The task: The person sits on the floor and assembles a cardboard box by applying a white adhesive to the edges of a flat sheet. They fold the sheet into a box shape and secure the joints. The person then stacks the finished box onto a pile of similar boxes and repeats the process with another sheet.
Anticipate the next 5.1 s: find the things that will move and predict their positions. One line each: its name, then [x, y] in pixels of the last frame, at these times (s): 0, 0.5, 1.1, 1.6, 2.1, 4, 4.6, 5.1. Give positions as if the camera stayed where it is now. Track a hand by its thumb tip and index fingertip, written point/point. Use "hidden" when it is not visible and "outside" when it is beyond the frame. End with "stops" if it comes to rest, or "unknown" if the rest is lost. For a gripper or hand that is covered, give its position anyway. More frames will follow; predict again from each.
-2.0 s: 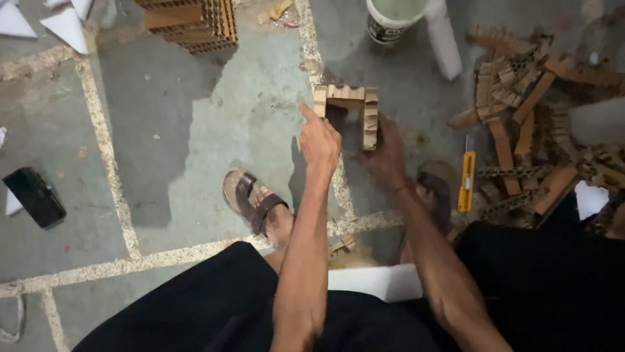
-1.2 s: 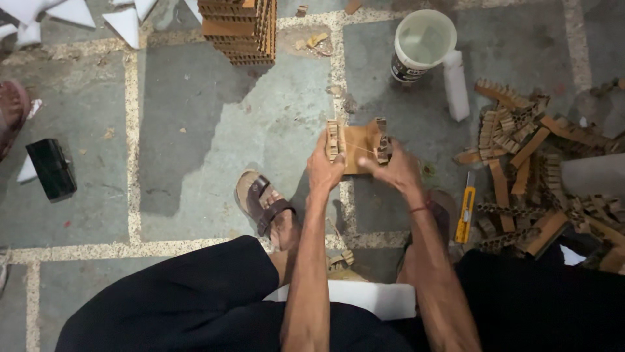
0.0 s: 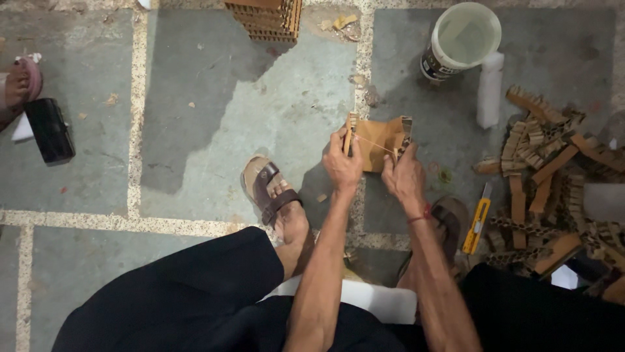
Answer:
U-shaped folded honeycomb cardboard piece: [379, 142] [373, 130] [367, 141] [370, 147] [376, 139] outside hidden hidden
left hand: [354, 136]/[345, 129] [355, 137]/[344, 134] [353, 145]/[339, 135] [353, 142]/[334, 137] [356, 147]/[343, 142] [314, 139]/[321, 140] [178, 49]/[192, 36] outside
right hand: [388, 156]/[407, 150] [359, 140]/[362, 130] [345, 148]/[338, 142] [378, 153]/[419, 113] [389, 152]/[412, 128] outside [368, 85]/[387, 46] outside

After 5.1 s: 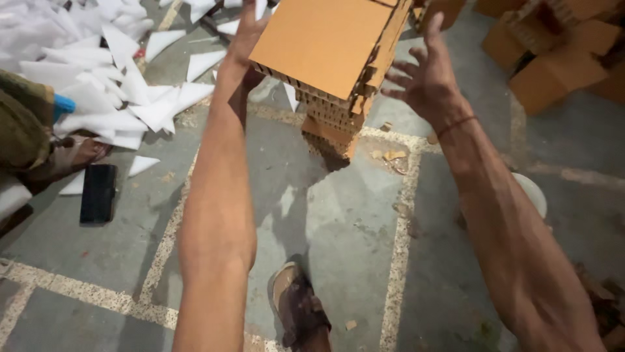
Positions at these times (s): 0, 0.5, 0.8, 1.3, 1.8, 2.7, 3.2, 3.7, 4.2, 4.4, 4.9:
bunch of scored flat cardboard sheets: [327, 41] [326, 62] [366, 139] [375, 248] [365, 308] [391, 316] [379, 334] outside outside outside outside
small honeycomb cardboard scrap: hidden hidden hidden hidden hidden hidden outside [510, 225] [392, 251] [388, 244] [375, 243]
left hand: outside/[270, 10] [303, 27]/[325, 29] [334, 93]/[359, 85] [344, 223]/[358, 219] [337, 261]/[355, 262] [350, 285]/[367, 279] [387, 319]/[393, 277] outside/[405, 274] [415, 333]/[405, 263] stops
right hand: [439, 18]/[413, 46] [393, 25]/[374, 49] [428, 103]/[409, 103] [383, 280]/[389, 267] [335, 347]/[336, 340] outside outside [482, 234]/[488, 215] [403, 265]/[395, 252] [401, 246]/[392, 240] [388, 238]/[381, 234]

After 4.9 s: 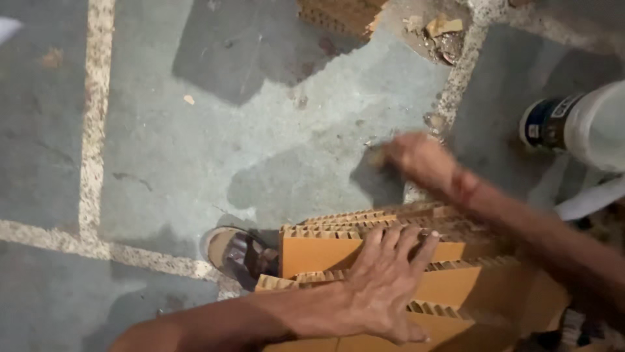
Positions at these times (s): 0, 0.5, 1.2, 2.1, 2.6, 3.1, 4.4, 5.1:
small honeycomb cardboard scrap: [381, 155] [393, 66] [352, 133] [411, 84] [391, 190] [448, 112] [399, 77] hidden
left hand: [424, 339]/[425, 232] [420, 336]/[428, 230] [423, 342]/[429, 235] [425, 346]/[431, 233] [421, 340]/[424, 233] [414, 336]/[418, 230] [417, 343]/[429, 240] [390, 296]/[412, 195]
right hand: [402, 150]/[392, 143] [402, 118]/[391, 107] [367, 134]/[358, 126] [368, 93]/[360, 85] [423, 138]/[409, 131] [473, 151]/[458, 157] [401, 101]/[398, 102] outside

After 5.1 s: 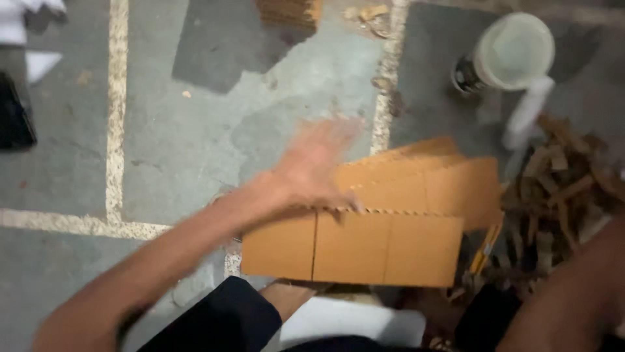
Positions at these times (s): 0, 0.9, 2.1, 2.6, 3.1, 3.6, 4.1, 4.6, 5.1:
bunch of scored flat cardboard sheets: [366, 223] [366, 223] [366, 223] [358, 208] [365, 209] [365, 209] [369, 196] [359, 168] [354, 166]
left hand: [350, 207]/[347, 123] [254, 168]/[247, 164] [345, 318]/[295, 273] [363, 290]/[367, 268] [379, 261]/[363, 254] [384, 244]/[394, 241] [343, 201]/[360, 195] [303, 199]/[320, 189] [236, 189]/[224, 173]
right hand: [570, 129]/[560, 118] [509, 187]/[480, 187] [476, 120]/[470, 114] [332, 155]/[342, 153] [336, 145]/[345, 137] [330, 130]/[341, 121] [343, 154]/[347, 147] [355, 82]/[364, 77] [465, 174]/[468, 151]

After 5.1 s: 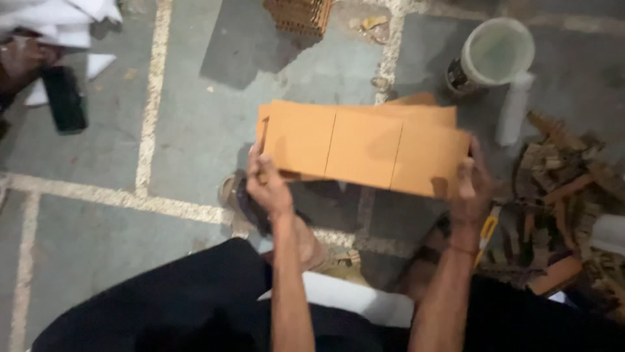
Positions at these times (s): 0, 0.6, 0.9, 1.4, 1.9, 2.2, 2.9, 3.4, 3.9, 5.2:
bunch of scored flat cardboard sheets: [363, 149] [368, 139] [368, 139] [366, 129] [368, 125] [373, 126] [378, 120] [378, 120] [370, 112] [380, 108]
left hand: [261, 160]/[254, 150] [268, 148]/[269, 144] [253, 158]/[251, 147] [296, 173]/[273, 160] [295, 179]/[288, 165] [297, 178]/[292, 168] [295, 171]/[291, 162] [296, 160]/[291, 157] [289, 161]/[288, 156] [293, 158]/[296, 142]
right hand: [467, 158]/[474, 141] [472, 116]/[463, 124] [458, 161]/[472, 134] [429, 166]/[446, 148] [425, 171]/[446, 139] [428, 164]/[437, 149] [427, 157]/[436, 154] [428, 162]/[436, 153] [432, 161]/[440, 152] [426, 159]/[433, 152]

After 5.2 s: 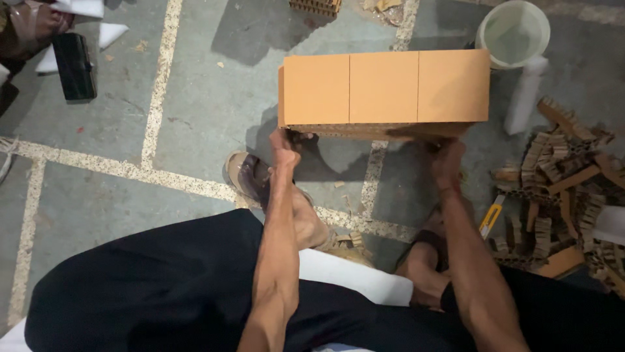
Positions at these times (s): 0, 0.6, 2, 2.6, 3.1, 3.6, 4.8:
bunch of scored flat cardboard sheets: [384, 91] [382, 95] [390, 111] [382, 104] [382, 87] stops
left hand: [296, 140]/[299, 124] [298, 130]/[291, 118] [314, 140]/[280, 100] [289, 128]/[272, 95] outside outside outside
right hand: [427, 145]/[433, 138] [433, 137]/[453, 122] [443, 152]/[481, 114] [456, 146]/[486, 103] [400, 86]/[413, 57] [388, 91]/[402, 66] [394, 91]/[405, 65]

